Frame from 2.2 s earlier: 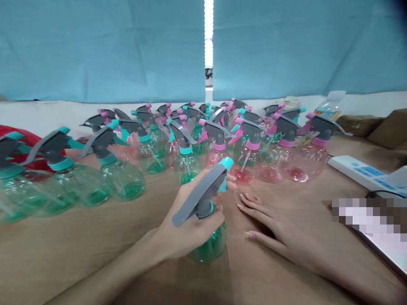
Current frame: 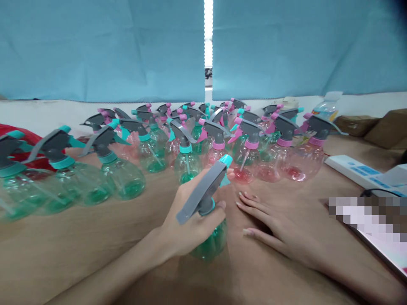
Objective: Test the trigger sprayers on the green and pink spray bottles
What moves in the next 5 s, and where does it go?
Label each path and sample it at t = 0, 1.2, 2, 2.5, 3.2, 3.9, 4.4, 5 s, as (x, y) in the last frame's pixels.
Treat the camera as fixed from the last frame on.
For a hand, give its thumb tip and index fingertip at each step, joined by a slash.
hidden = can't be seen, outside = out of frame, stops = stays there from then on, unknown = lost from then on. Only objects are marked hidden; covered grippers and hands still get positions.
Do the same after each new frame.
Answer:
green spray bottle: hidden (134, 247) (154, 173) (156, 168) (151, 163) stops
green spray bottle: (187, 158) (187, 158) (187, 158) (187, 158) (187, 158) (190, 175) (207, 238) (205, 243)
right hand: (245, 232)/(237, 203) (132, 276)/(144, 218) (151, 193)/(161, 168) (153, 184)/(163, 166) (188, 175)/(198, 158) (172, 186)/(197, 164) (197, 265)/(210, 219) (186, 299)/(209, 226)

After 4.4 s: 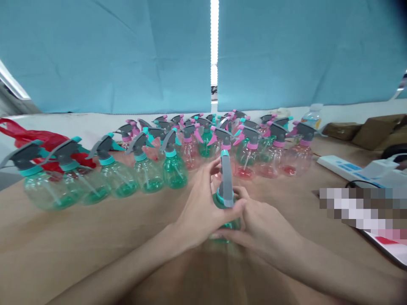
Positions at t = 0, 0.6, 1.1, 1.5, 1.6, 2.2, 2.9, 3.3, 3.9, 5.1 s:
green spray bottle: (223, 208) (223, 210) (211, 191) (213, 189) (213, 188) (221, 185) (218, 192) (221, 187) stops
left hand: (240, 200)/(222, 162) (234, 189)/(236, 174) (217, 174)/(213, 172) unknown
right hand: (216, 229)/(223, 200) (211, 247)/(222, 205) (236, 225)/(233, 201) (241, 226)/(235, 201) (242, 227)/(235, 201) (244, 228)/(235, 196) (244, 227)/(234, 196) (245, 233)/(235, 196) (246, 233)/(235, 195) (245, 233)/(234, 199)

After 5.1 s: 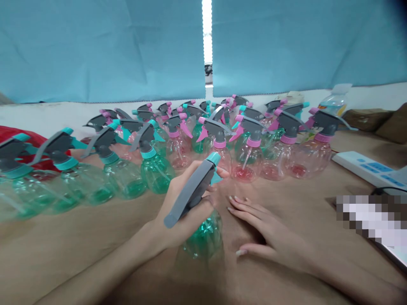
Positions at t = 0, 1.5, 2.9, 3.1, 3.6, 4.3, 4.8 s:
left hand: (212, 200)/(222, 180) (212, 200)/(224, 177) (209, 204)/(222, 169) (209, 205)/(221, 174) (207, 203)/(215, 188) (208, 193)/(213, 168) (210, 199)/(214, 173)

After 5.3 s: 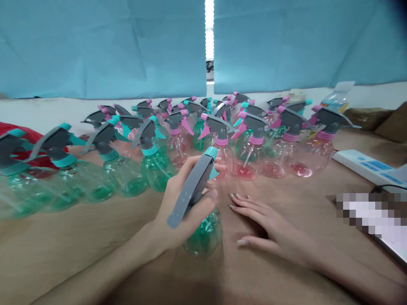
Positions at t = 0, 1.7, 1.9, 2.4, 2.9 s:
left hand: (215, 195)/(220, 170) (208, 195)/(212, 187) (212, 198)/(216, 180) (215, 197)/(221, 172) (213, 197)/(221, 168)

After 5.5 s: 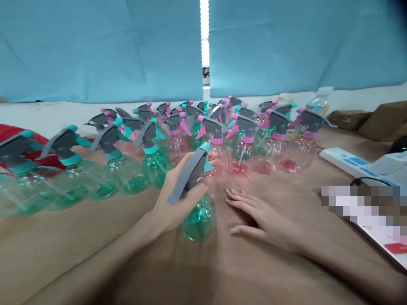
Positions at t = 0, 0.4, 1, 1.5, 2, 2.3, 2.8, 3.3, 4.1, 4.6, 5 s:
green spray bottle: (196, 200) (199, 204) (198, 206) (193, 185) (185, 165) (184, 160) (184, 157) stops
pink spray bottle: (217, 149) (217, 149) (217, 149) (217, 149) (217, 149) (217, 149) (217, 149) (217, 149) (216, 150) (220, 160) (240, 192)
left hand: (207, 181)/(212, 163) (206, 181)/(214, 166) (219, 174)/(215, 155) (167, 193)/(166, 188) (172, 206)/(177, 203) (178, 211)/(184, 205) (179, 212)/(187, 203) (185, 216)/(189, 202) (186, 216)/(190, 200) (185, 217)/(190, 204) (199, 215)/(198, 195)
right hand: (234, 234)/(225, 201) (227, 232)/(222, 202) (194, 234)/(204, 191) (193, 207)/(201, 176) (185, 184)/(199, 165) (184, 177)/(197, 160) (184, 172)/(196, 157) (210, 170)/(215, 165) (209, 151)/(217, 146) (210, 162)/(223, 160) (221, 199)/(235, 183)

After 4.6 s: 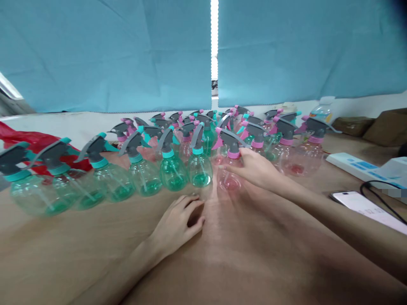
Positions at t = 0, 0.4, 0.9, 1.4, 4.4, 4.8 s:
pink spray bottle: (232, 163) (253, 191) (258, 208) (245, 212) hidden (233, 197)
left hand: (201, 217)/(204, 204) (215, 213)/(213, 195) (278, 215)/(246, 161) (256, 193)/(252, 172) unknown
right hand: (223, 164)/(235, 163) (237, 197)/(248, 184) (253, 216)/(250, 200) (237, 257)/(243, 197) (259, 260)/(240, 207) (259, 259)/(240, 210)

